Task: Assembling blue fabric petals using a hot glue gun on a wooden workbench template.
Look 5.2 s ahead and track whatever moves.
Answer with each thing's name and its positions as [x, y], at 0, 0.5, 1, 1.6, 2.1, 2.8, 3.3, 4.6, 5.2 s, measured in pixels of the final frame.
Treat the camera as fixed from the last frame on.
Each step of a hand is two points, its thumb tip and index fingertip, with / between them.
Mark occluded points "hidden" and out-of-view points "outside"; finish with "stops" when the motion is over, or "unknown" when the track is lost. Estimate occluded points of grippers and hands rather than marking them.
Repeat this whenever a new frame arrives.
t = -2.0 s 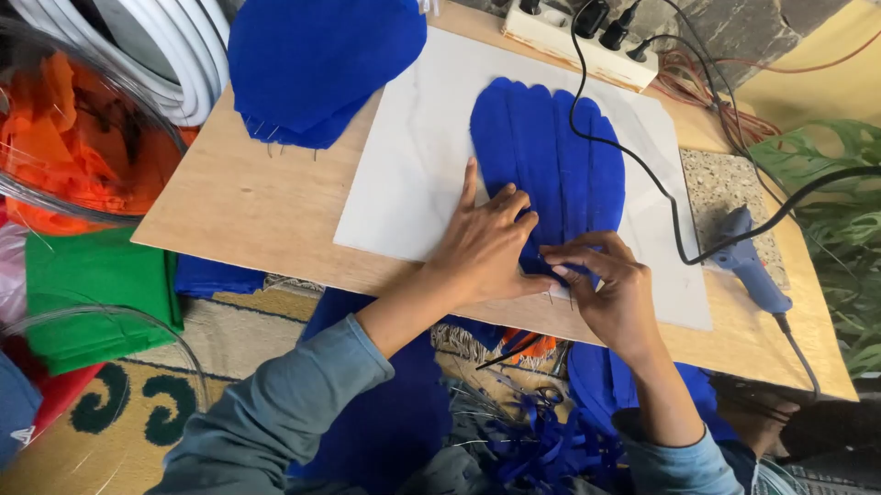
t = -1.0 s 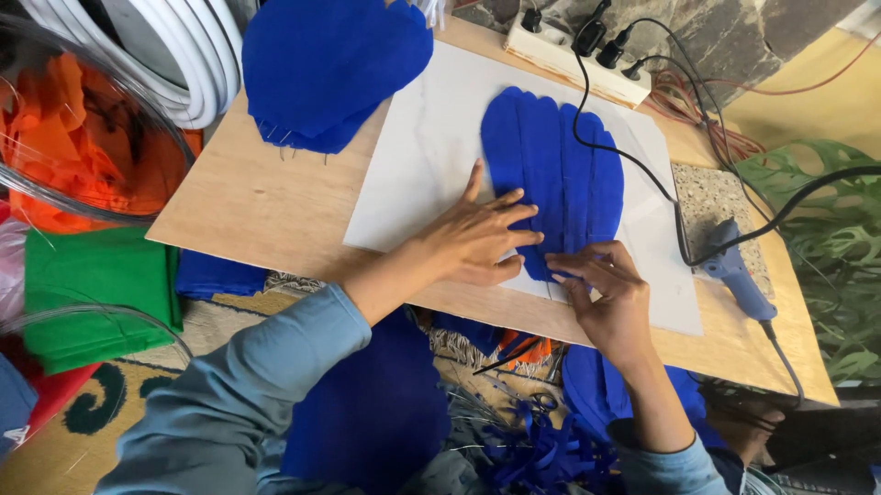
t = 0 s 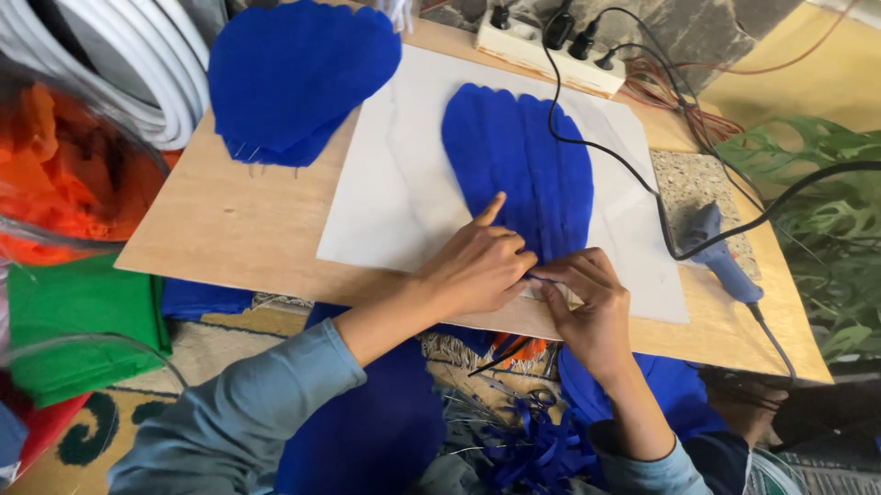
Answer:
blue hot glue gun: [713, 247] [715, 250] [722, 313] [606, 279] stops
left hand: [523, 283]/[530, 262] [521, 235]/[492, 247] [523, 241]/[515, 237] [517, 245]/[505, 252] [516, 246]/[500, 258] stops
right hand: [538, 281]/[534, 276] [712, 277]/[737, 248] [701, 332]/[720, 318] [599, 306]/[611, 278] [599, 310]/[621, 286] [597, 312]/[614, 280] [591, 311]/[610, 279] [591, 309]/[610, 272] [592, 310]/[612, 283]

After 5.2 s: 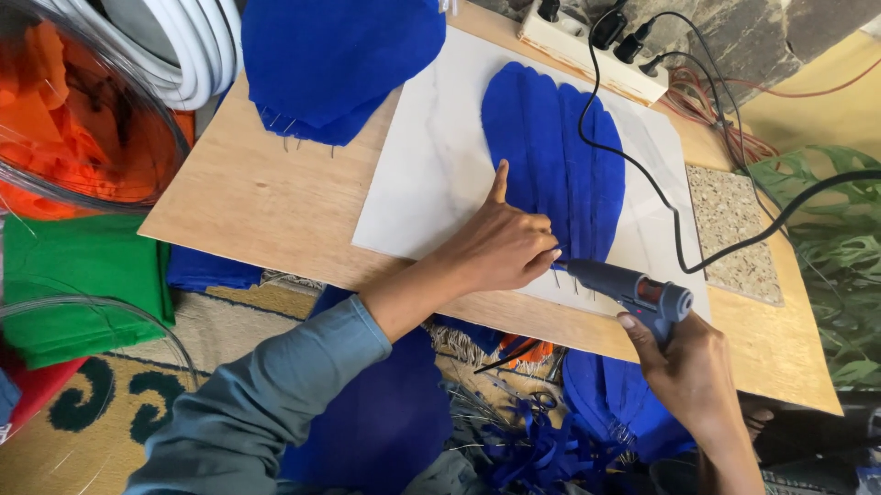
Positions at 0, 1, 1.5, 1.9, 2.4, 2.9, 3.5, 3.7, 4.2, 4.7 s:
blue hot glue gun: [641, 293] [590, 361] [749, 281] stops
left hand: [555, 250]/[531, 260] [559, 249]/[537, 257] [559, 249]/[542, 252] [563, 253]/[550, 251] [541, 259]/[551, 250] [529, 248]/[552, 251] [529, 268]/[554, 265] [531, 269]/[559, 272] [570, 274]/[556, 277] [568, 255]/[557, 261]
right hand: [626, 324]/[646, 298] [633, 369]/[620, 340] [757, 320]/[769, 283] [756, 308]/[740, 306] [571, 253]/[566, 254] [570, 280]/[565, 279] [583, 275]/[577, 272] [584, 277]/[580, 273] [631, 307]/[629, 301] [573, 413]/[560, 408]

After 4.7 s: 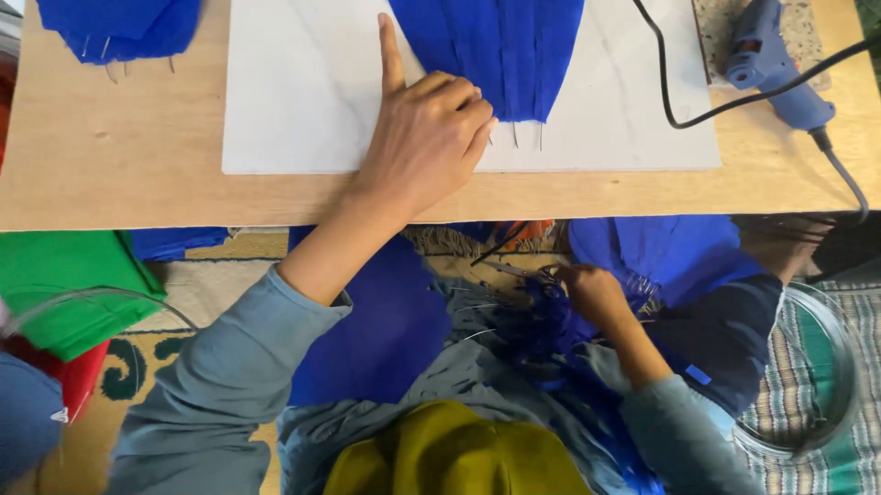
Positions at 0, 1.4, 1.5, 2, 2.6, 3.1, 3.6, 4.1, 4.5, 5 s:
black-handled scissors: [537, 276] [530, 274] [529, 274] [535, 279] [557, 295] [544, 291] [579, 292] [625, 216] [582, 128] [560, 119]
right hand: [579, 282]/[563, 279] [548, 278]/[542, 267] [530, 279]/[537, 272] [543, 291]/[535, 274] [586, 280]/[579, 288] [570, 290]/[560, 276] [604, 310]/[589, 283] [642, 255]/[645, 206] [630, 160]/[597, 104] [606, 137]/[560, 101]

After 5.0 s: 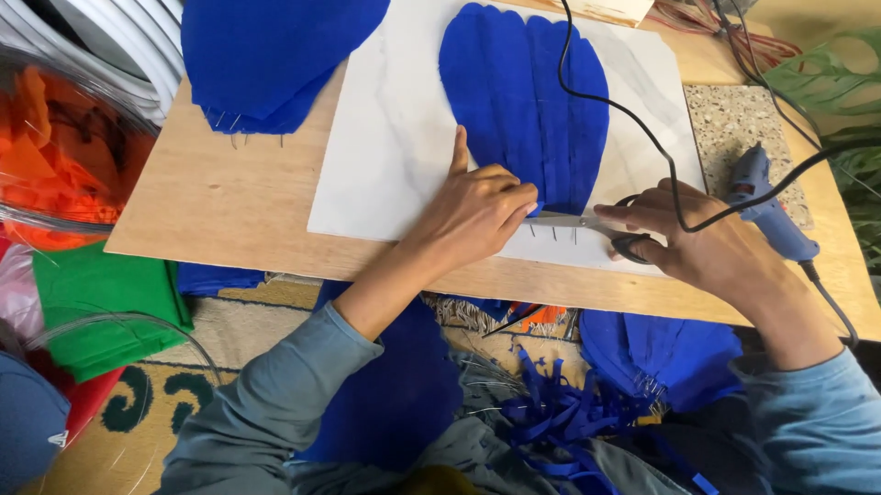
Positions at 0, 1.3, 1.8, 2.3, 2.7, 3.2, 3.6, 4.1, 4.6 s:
blue fabric petal with wire ribs: [526, 107] [526, 107] [526, 107] [526, 107] [526, 107] [526, 107] [525, 124] [515, 173] [486, 255]
black-handled scissors: [592, 224] [589, 225] [665, 364] [575, 376] [561, 357] [553, 365] [553, 365] hidden hidden
left hand: [528, 205]/[520, 209] [529, 203]/[527, 199] [528, 218]/[529, 224] [574, 375]/[569, 392] [527, 439]/[527, 441] [514, 460]/[527, 456] [503, 449]/[514, 445] [521, 426]/[528, 429] [479, 355]/[489, 348]
right hand: [631, 244]/[595, 211] [626, 248]/[592, 216] [703, 411]/[685, 366] [586, 395]/[591, 375] [581, 372]/[570, 357] [558, 361]/[564, 331] [495, 273]/[527, 204] [537, 299]/[519, 287] [507, 436]/[499, 423]

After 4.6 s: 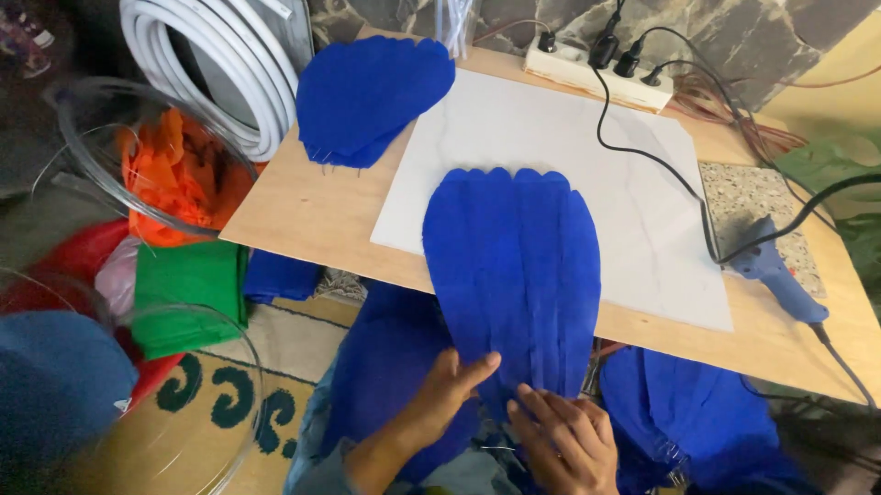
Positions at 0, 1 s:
blue fabric petal with wire ribs: [513, 282] [482, 248]
left hand: [499, 356]/[508, 357] [510, 383]/[526, 364]
right hand: [517, 420]/[511, 408] [493, 410]/[533, 365]

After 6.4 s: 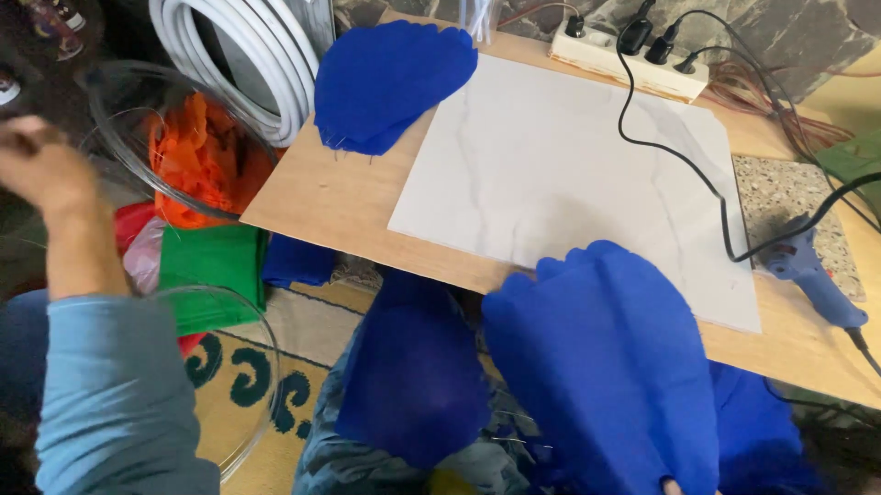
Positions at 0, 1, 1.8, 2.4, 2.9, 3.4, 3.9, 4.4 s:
blue fabric petal with wire ribs: hidden hidden [494, 223] [506, 236] [518, 238] [524, 241] [516, 242] [536, 241]
left hand: [31, 129]/[38, 125] [94, 337]/[103, 320] [464, 356]/[483, 314] [470, 333]/[433, 366] [502, 375]/[467, 397] [507, 377]/[470, 402] [516, 394]/[495, 401] [520, 394]/[499, 379]

